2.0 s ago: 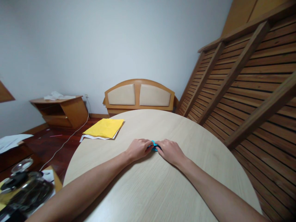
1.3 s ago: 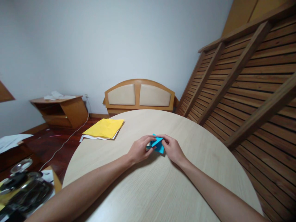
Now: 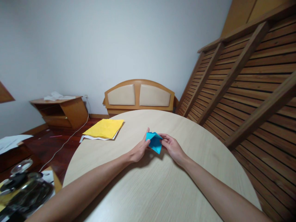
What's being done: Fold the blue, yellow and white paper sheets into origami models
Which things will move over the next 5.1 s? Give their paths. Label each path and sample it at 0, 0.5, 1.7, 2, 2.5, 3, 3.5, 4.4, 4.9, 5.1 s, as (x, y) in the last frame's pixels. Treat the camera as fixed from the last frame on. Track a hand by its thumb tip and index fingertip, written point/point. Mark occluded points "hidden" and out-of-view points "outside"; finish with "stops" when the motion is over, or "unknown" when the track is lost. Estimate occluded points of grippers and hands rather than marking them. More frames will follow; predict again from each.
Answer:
blue folded origami paper: (154, 142) (154, 141) (155, 151) (155, 152) (157, 152) (158, 150) (157, 147) (156, 140) stops
left hand: (150, 140)/(151, 130) (150, 143)/(153, 129) (155, 143)/(154, 145) (154, 143)/(153, 145) (154, 145)/(154, 147) (153, 144)/(153, 140) (153, 141)/(155, 143) (152, 144)/(156, 137) (151, 142)/(156, 139) (150, 141)/(155, 139)
right hand: (158, 140)/(156, 135) (157, 141)/(155, 135) (154, 145)/(155, 145) (152, 149)/(153, 146) (155, 143)/(155, 144) (155, 144)/(157, 139) (158, 141)/(159, 142) (160, 144)/(158, 140) (161, 142)/(157, 140) (161, 141)/(157, 139)

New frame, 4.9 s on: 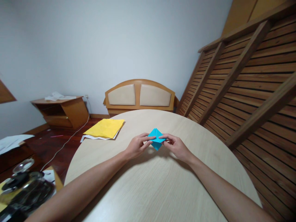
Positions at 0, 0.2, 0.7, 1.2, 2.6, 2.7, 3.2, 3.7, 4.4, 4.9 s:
blue folded origami paper: (156, 139) (156, 140) (157, 140) (156, 148) stops
left hand: (152, 141)/(156, 138) (151, 140)/(156, 138) (152, 141)/(156, 139) (152, 151)/(157, 146) (156, 152)/(157, 142) (157, 153)/(157, 142) (157, 153)/(158, 143) (158, 155)/(157, 142) (149, 145)/(148, 138) (155, 153)/(159, 143)
right hand: (162, 141)/(158, 139) (161, 140)/(157, 139) (161, 141)/(157, 139) (160, 151)/(154, 145) (157, 151)/(154, 143) stops

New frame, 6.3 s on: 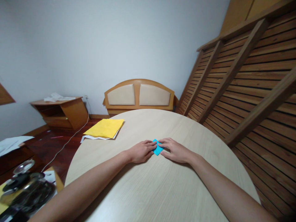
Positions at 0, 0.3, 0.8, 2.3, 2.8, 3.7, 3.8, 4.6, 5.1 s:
left hand: (155, 154)/(159, 150) (154, 153)/(159, 148) (154, 152)/(157, 150) (152, 150)/(155, 150) (152, 147)/(153, 149) (152, 145)/(155, 145) (152, 146)/(155, 146) (149, 148)/(157, 146) (152, 152)/(156, 150)
right hand: (160, 152)/(155, 148) (159, 152)/(154, 147) (159, 153)/(155, 148) (158, 150)/(155, 150) (159, 147)/(157, 149) (161, 144)/(159, 146) (161, 145)/(159, 146) (160, 145)/(157, 146) (160, 147)/(154, 143)

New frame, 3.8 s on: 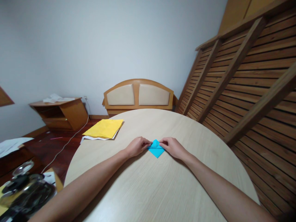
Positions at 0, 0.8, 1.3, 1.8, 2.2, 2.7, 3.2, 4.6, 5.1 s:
left hand: (151, 145)/(154, 145) (148, 148)/(156, 146) (151, 151)/(155, 150) (154, 152)/(157, 147) (153, 152)/(157, 147) (151, 148)/(157, 145) (148, 146)/(155, 143) (152, 151)/(156, 147) (152, 148)/(155, 146)
right hand: (160, 144)/(158, 146) (159, 145)/(156, 146) (159, 147)/(154, 142) (165, 153)/(159, 145) (165, 147)/(163, 147) (159, 153)/(156, 152) (157, 154)/(149, 150) (161, 160)/(155, 149) (161, 143)/(158, 144)

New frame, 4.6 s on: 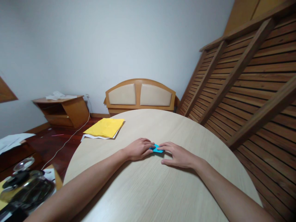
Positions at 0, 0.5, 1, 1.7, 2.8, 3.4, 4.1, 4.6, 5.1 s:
blue folded origami paper: (157, 149) (157, 144) (158, 144) (157, 143) (158, 146) (158, 146) (157, 143) stops
left hand: (153, 153)/(157, 149) (153, 149)/(156, 147) (155, 140)/(158, 139) (157, 143)/(156, 139) (158, 143)/(156, 147) (160, 145)/(156, 149) (159, 145)/(156, 145) (159, 144)/(158, 144) (159, 143)/(157, 142)
right hand: (162, 162)/(156, 150) (162, 145)/(159, 146) (163, 142)/(160, 140) (163, 145)/(156, 145) (162, 140)/(158, 139) (159, 145)/(156, 141) (158, 144)/(157, 144) (156, 148)/(156, 141) (157, 146)/(155, 142)

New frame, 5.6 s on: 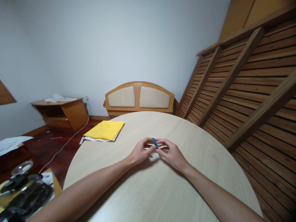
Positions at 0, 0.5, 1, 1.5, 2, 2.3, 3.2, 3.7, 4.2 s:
blue folded origami paper: (155, 144) (157, 146) (157, 145) (156, 144) (158, 145) (158, 148) (156, 151) stops
left hand: (158, 146)/(158, 142) (157, 146)/(158, 140) (157, 146)/(158, 140) (157, 146)/(156, 140) (157, 148)/(156, 143) (157, 147)/(156, 147) (156, 147)/(157, 149) (156, 148)/(158, 150) (155, 146)/(156, 147)
right hand: (156, 149)/(155, 144) (158, 147)/(156, 140) (162, 145)/(156, 143) (160, 147)/(157, 145) (155, 153)/(158, 139) (155, 153)/(155, 141) (159, 148)/(158, 150) stops

